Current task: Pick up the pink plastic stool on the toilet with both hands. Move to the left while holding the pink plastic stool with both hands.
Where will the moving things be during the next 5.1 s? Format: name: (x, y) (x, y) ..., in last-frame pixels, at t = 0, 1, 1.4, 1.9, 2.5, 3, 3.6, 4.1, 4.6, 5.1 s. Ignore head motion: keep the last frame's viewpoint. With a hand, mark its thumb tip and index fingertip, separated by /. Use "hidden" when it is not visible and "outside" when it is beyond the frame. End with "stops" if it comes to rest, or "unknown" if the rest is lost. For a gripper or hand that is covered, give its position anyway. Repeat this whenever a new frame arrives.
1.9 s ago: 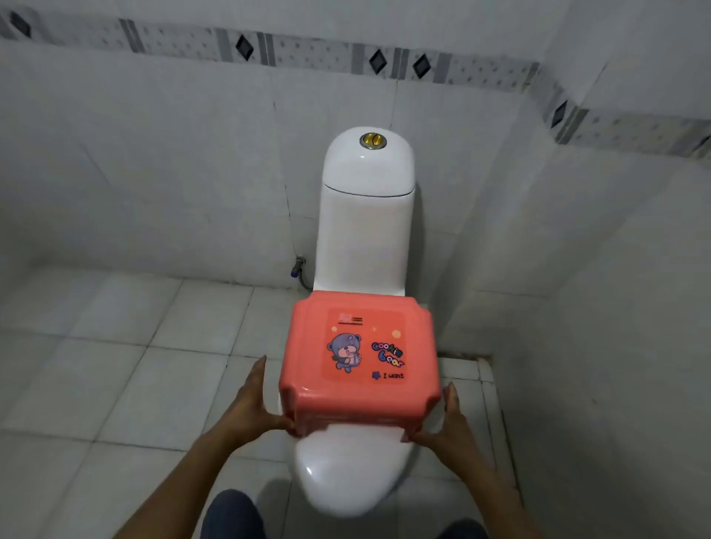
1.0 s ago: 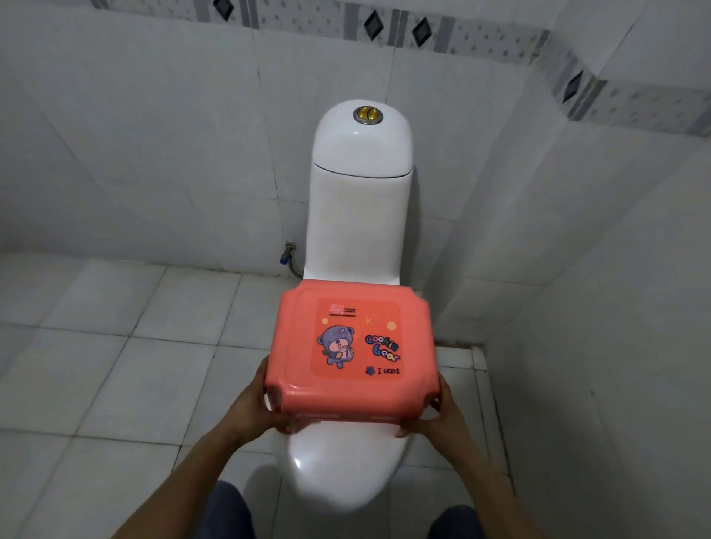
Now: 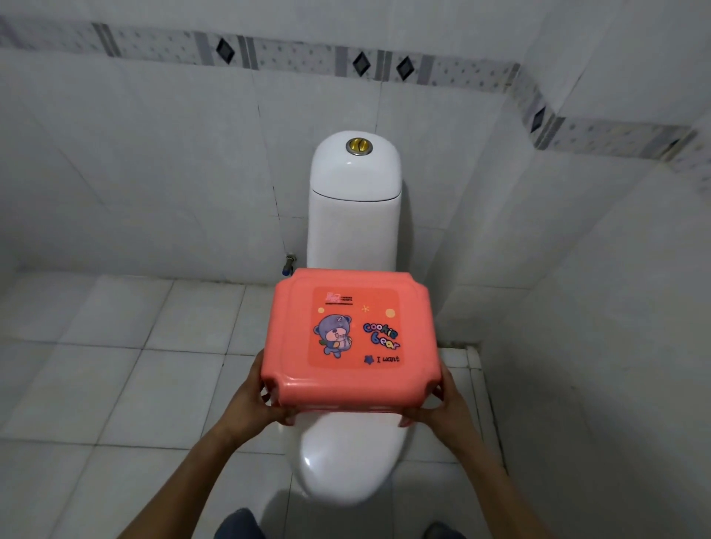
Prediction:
pink plastic stool: (351, 342) (335, 305) (315, 290) (230, 261) (126, 251) (109, 243) (90, 246) outside outside outside
left hand: (300, 416)/(275, 345) (270, 393)/(244, 313) (247, 380)/(222, 298) (152, 353)/(141, 272) (40, 339)/(43, 258) (13, 341)/(17, 256) outside/(2, 267) outside outside outside
right hand: (402, 414)/(428, 358) (396, 395)/(427, 323) (393, 376)/(414, 304) (299, 341)/(343, 270) (189, 334)/(250, 263) (174, 324)/(242, 250) (173, 326)/(227, 242) (53, 328)/(119, 244) outside/(2, 246) outside

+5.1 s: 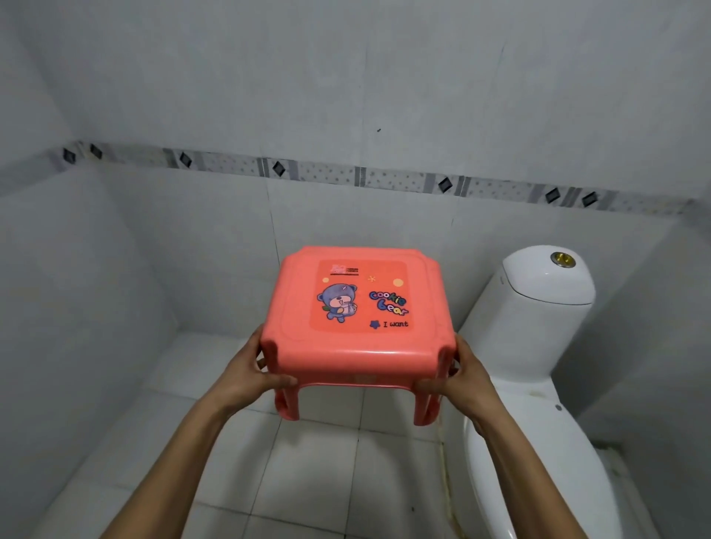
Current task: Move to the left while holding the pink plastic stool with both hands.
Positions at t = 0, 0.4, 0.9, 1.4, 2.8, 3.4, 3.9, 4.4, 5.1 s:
pink plastic stool: (359, 320) (367, 317) (346, 311) (277, 292) (239, 276) (205, 260) (182, 248) (184, 242) (194, 235)
left hand: (298, 388)/(280, 322) (310, 385)/(288, 323) (286, 378)/(269, 318) (214, 348)/(209, 294) (177, 330)/(176, 283) (142, 308)/(148, 264) (117, 291)/(132, 250) (115, 282)/(136, 246) (130, 275)/(145, 242)
right hand: (415, 388)/(436, 332) (427, 383)/(444, 326) (398, 374)/(423, 319) (317, 347)/(349, 301) (281, 320)/(312, 280) (240, 300)/(273, 267) (206, 290)/(245, 260) (207, 285)/(246, 255) (220, 273)/(255, 244)

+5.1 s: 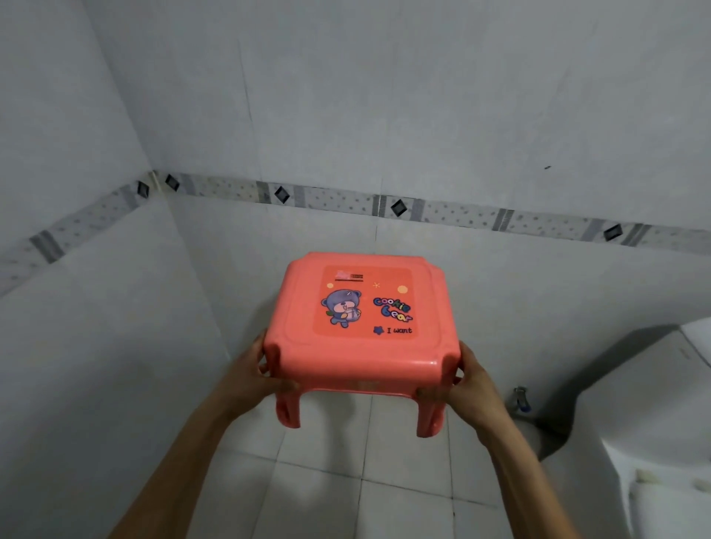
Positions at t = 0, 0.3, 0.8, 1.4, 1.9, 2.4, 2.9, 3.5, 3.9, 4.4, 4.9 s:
pink plastic stool: (362, 327) (334, 310) (299, 283) (293, 272) (319, 265) (316, 257) (304, 246) (307, 247) (317, 246) (321, 254) (325, 260)
left hand: (295, 397)/(283, 327) (266, 375)/(262, 310) (230, 333)/(235, 284) (230, 321)/(235, 273) (260, 309)/(260, 269) (261, 300)/(259, 261) (248, 284)/(252, 248) (255, 283)/(257, 251) (268, 284)/(267, 251) (271, 288)/(270, 259) (277, 294)/(275, 261)
right hand: (417, 391)/(442, 338) (382, 368)/(409, 323) (335, 338)/(369, 300) (325, 325)/(362, 287) (355, 312)/(383, 277) (354, 299)/(378, 268) (332, 288)/(361, 260) (338, 288)/(365, 260) (351, 283)/(372, 257) (352, 290)/(376, 266) (355, 296)/(378, 272)

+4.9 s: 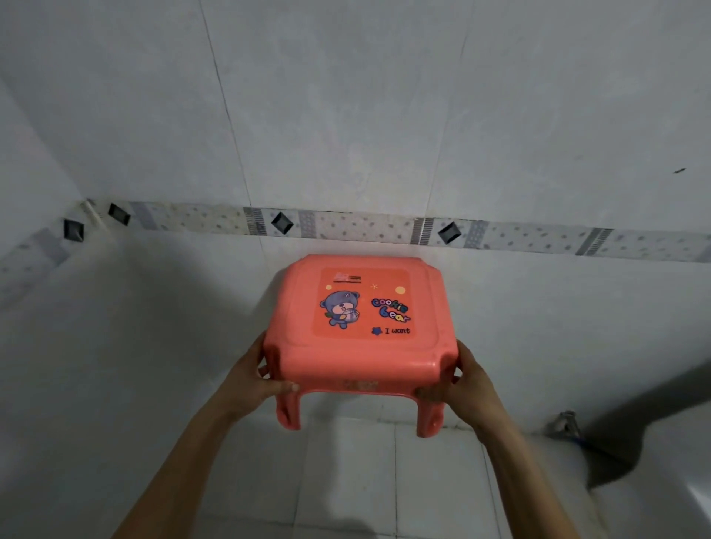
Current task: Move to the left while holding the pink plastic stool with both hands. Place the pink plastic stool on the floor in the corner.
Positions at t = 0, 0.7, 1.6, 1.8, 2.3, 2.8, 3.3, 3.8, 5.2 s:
pink plastic stool: (361, 328) (361, 337) (361, 347) (361, 350) (359, 356) (358, 360) (358, 365) (359, 371) (358, 384)
left hand: (299, 397)/(284, 329) (301, 403)/(288, 337) (302, 411)/(287, 348) (303, 412)/(288, 349) (305, 415)/(290, 357) (307, 417)/(291, 361) (307, 421)/(293, 367) (311, 428)/(297, 373) (314, 439)/(301, 388)
right hand: (418, 390)/(441, 340) (414, 398)/(439, 348) (409, 408)/(435, 358) (409, 410)/(435, 361) (405, 415)/(429, 369) (402, 416)/(426, 372) (400, 422)/(424, 377) (400, 425)/(424, 382) (394, 437)/(417, 396)

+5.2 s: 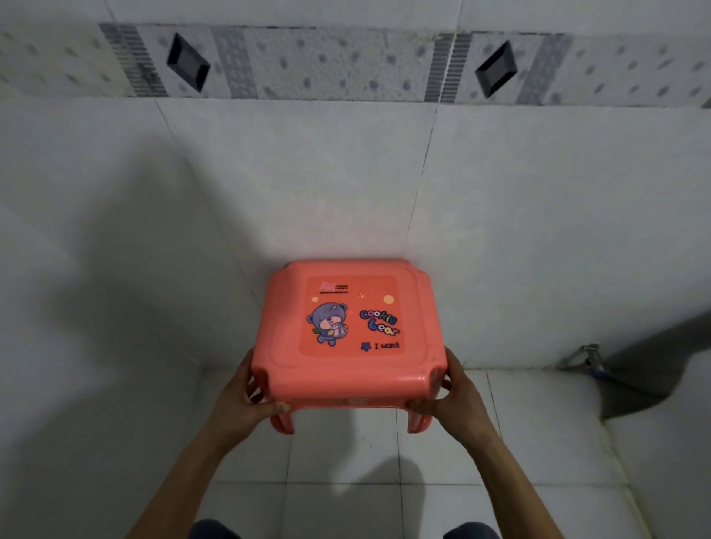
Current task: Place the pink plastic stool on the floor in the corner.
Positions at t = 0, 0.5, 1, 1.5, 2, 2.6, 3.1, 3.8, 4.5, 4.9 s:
pink plastic stool: (349, 335) (350, 340) (352, 344) (353, 350) (354, 357) (351, 369) (348, 379) (350, 390) (352, 395) (355, 397)
left hand: (288, 416)/(269, 345) (293, 418)/(273, 351) (303, 422)/(276, 357) (307, 424)/(279, 362) (312, 425)/(283, 368) (308, 432)/(285, 378) (311, 439)/(290, 389) (322, 445)/(296, 398) (325, 443)/(302, 403) (327, 443)/(310, 405)
right hand: (403, 404)/(431, 345) (403, 406)/(431, 350) (402, 407)/(430, 354) (401, 408)/(428, 359) (399, 413)/(422, 366) (395, 423)/(414, 378) (387, 433)/(407, 388) (385, 441)/(402, 401) stops

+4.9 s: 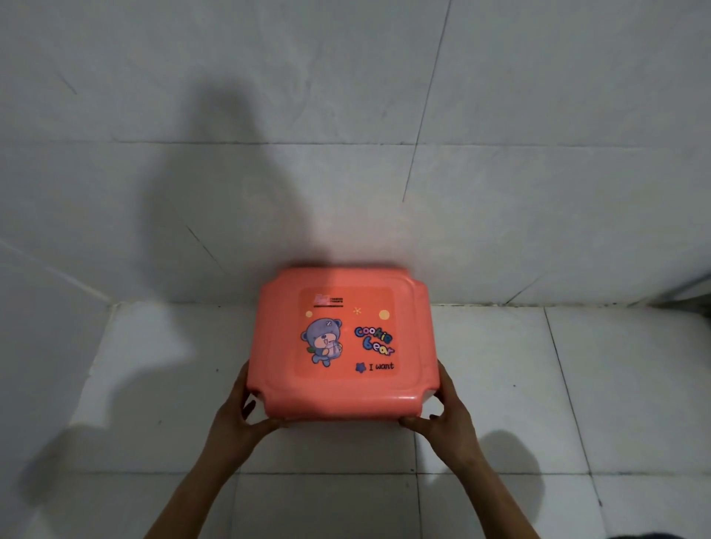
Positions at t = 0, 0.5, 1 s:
left hand: (290, 425)/(259, 357) (295, 431)/(254, 367) (298, 417)/(244, 353)
right hand: (398, 420)/(429, 359) (400, 425)/(431, 368) (447, 405)/(460, 349)

